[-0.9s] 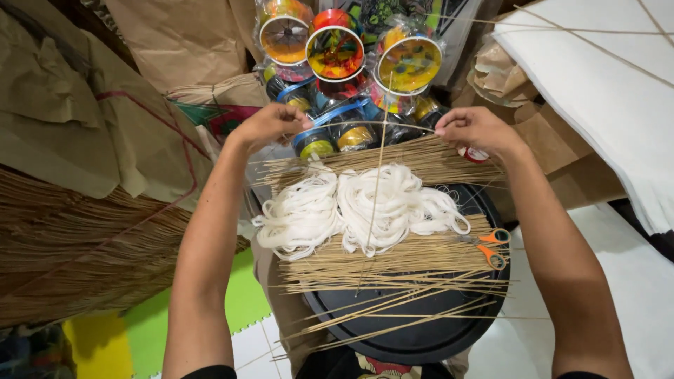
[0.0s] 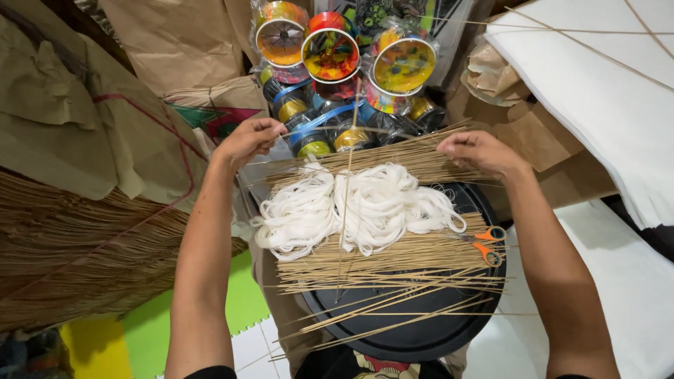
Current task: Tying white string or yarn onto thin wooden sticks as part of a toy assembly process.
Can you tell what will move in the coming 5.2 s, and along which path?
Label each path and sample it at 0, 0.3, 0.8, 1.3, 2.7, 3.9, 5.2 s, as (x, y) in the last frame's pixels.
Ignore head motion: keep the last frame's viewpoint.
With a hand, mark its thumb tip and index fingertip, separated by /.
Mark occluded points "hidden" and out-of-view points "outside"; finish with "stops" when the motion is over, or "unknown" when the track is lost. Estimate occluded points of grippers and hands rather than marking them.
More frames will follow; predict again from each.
cross-shaped bamboo kite frame: (352, 153) (351, 153) (352, 159) (348, 149) (341, 155) (345, 146) (344, 118)
left hand: (283, 129)/(283, 134) (282, 133)/(284, 132) (278, 153)/(283, 139) (275, 137)/(279, 135) (274, 148)/(275, 151) (277, 135)/(278, 131) (291, 111)/(276, 96)
right hand: (446, 149)/(440, 146) (446, 150)/(444, 144) (446, 157)/(445, 147) (442, 149)/(445, 146) (431, 148)/(425, 150) (441, 150)/(444, 137) (456, 119)/(452, 114)

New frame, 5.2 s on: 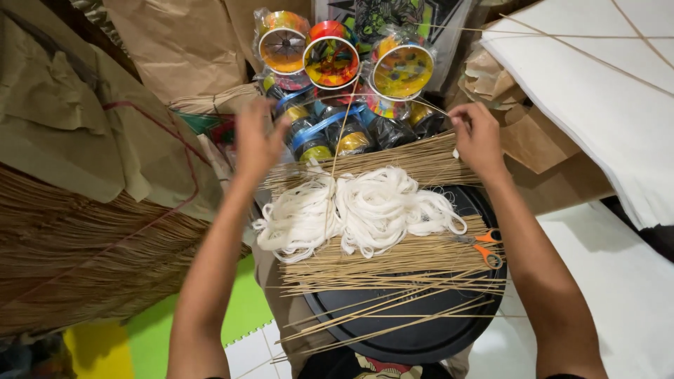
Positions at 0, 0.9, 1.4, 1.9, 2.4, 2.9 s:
cross-shaped bamboo kite frame: (344, 122) (347, 117) (350, 77) (398, 111) (428, 94) (451, 88)
left hand: (292, 115)/(278, 101) (342, 168)/(353, 168) (324, 157)/(338, 150) (331, 171)/(352, 162) (317, 144)/(303, 110) (269, 126)/(261, 121)
right hand: (454, 121)/(450, 117) (441, 139)/(445, 129) (453, 130)/(448, 119) (496, 92)/(460, 68) (507, 64)/(490, 65) (535, 68)/(521, 70)

